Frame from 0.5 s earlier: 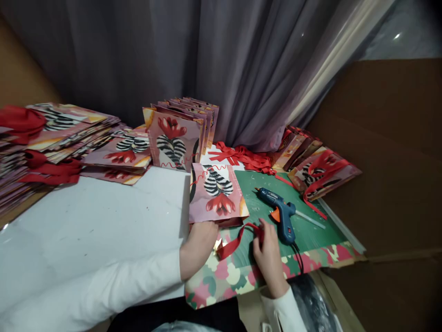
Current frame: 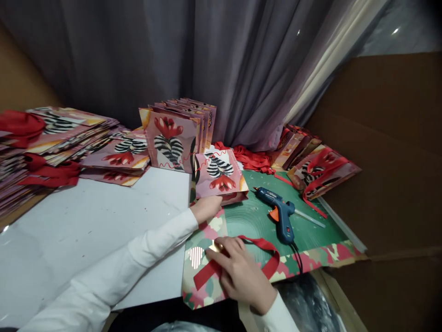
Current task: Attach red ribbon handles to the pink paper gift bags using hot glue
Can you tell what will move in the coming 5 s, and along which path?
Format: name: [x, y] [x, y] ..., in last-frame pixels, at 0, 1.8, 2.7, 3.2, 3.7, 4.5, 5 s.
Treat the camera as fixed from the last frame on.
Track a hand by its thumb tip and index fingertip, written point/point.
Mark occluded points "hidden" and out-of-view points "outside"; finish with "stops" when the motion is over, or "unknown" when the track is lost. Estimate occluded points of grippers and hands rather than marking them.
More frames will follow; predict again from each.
pink paper gift bag: [220, 175] hidden [220, 164] stops
red ribbon: [266, 247] [271, 249] [236, 236] [282, 256] [227, 238] stops
right hand: [226, 265]/[211, 250] [220, 198]/[219, 205] [246, 263]/[247, 283] [349, 314]/[347, 310] [227, 196]/[230, 206] [235, 195]/[234, 204] [235, 195]/[235, 205]

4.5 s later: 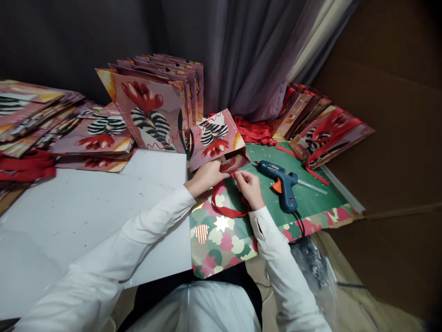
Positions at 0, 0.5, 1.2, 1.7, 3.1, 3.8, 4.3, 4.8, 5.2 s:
pink paper gift bag: [216, 141] [217, 141] [218, 142] [218, 142] [216, 154] [218, 154] stops
red ribbon: [229, 213] [228, 212] [228, 212] [228, 212] [229, 216] [230, 225] [233, 196] [240, 210] [236, 209]
left hand: [228, 175]/[224, 163] [227, 176]/[222, 168] [232, 174]/[222, 169] [231, 174]/[223, 170] [209, 186]/[211, 186] [198, 205]/[215, 195] [196, 202]/[216, 193] [198, 203]/[218, 192] [199, 204]/[218, 192]
right hand: [235, 171]/[234, 180] [235, 171]/[236, 181] [234, 173]/[238, 182] [234, 171]/[238, 179] [229, 170]/[224, 162] [232, 168]/[228, 162] [215, 210]/[209, 203] [222, 218]/[215, 203] [209, 214]/[207, 197]

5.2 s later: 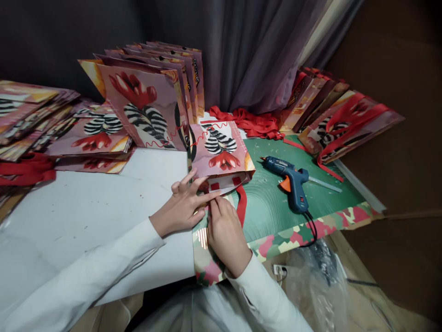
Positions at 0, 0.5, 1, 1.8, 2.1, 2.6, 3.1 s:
red ribbon: [241, 210] [243, 206] [229, 239] stops
blue hot glue gun: [294, 177] [294, 177] [294, 177] [294, 177] [292, 176] [322, 184] [273, 201]
right hand: [212, 217]/[209, 198] [216, 214]/[210, 202] [237, 189]/[234, 192] [282, 191]/[285, 185] [289, 187]/[298, 193] [305, 205]/[309, 206] [271, 210]/[260, 202]

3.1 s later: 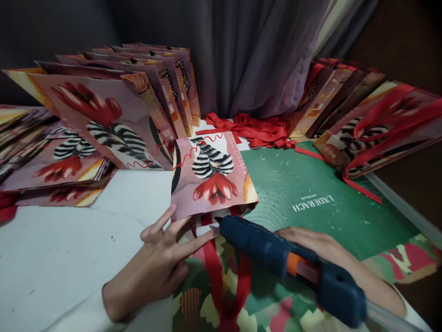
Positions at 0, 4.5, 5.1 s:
blue hot glue gun: [290, 261] hidden [237, 223]
left hand: [178, 254]/[212, 235] [186, 264]/[211, 239] [176, 257]/[210, 241]

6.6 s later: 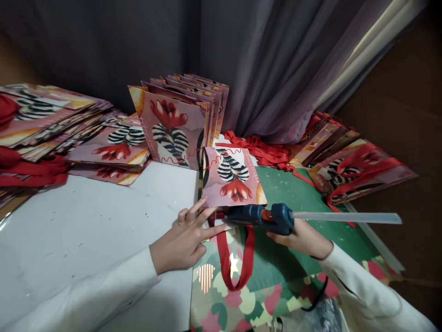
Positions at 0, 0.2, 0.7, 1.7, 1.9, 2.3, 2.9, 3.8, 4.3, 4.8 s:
pink paper gift bag: [233, 179] [233, 179] [232, 180] [225, 182] [224, 182] [223, 183] [225, 183] [233, 181] stops
blue hot glue gun: [262, 218] [266, 218] [272, 217] [269, 215] [268, 216] [261, 219] [273, 221] [297, 223] [326, 219] [319, 220]
left hand: [198, 241]/[229, 227] [200, 241]/[229, 227] [204, 245]/[227, 228] [210, 248]/[225, 230] [211, 248]/[226, 229] [213, 248]/[225, 231] [210, 247]/[227, 230] [205, 242]/[228, 227] [211, 233]/[230, 219] [214, 230]/[230, 215]
right hand: [269, 233]/[267, 224] [272, 234]/[269, 223] [282, 234]/[285, 232] [289, 224]/[290, 226] [288, 225]/[290, 224] [280, 226]/[279, 225] unknown

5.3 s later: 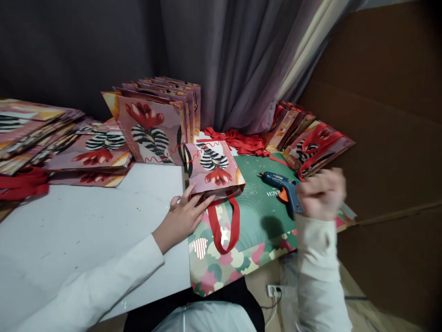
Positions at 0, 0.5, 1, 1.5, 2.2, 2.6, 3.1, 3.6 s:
left hand: [202, 211]/[214, 197] [207, 223]/[217, 209] [217, 218]/[219, 202] [207, 207]/[215, 193] [209, 206]/[214, 199] [206, 204]/[209, 198] [214, 209]/[219, 199] [219, 214]/[222, 196]
right hand: [328, 172]/[327, 191] [256, 199]/[251, 204] [241, 205]/[232, 196] [237, 203]/[228, 196] [232, 199]/[227, 187] [235, 198]/[231, 192] [236, 205]/[225, 194] [221, 203]/[220, 197]

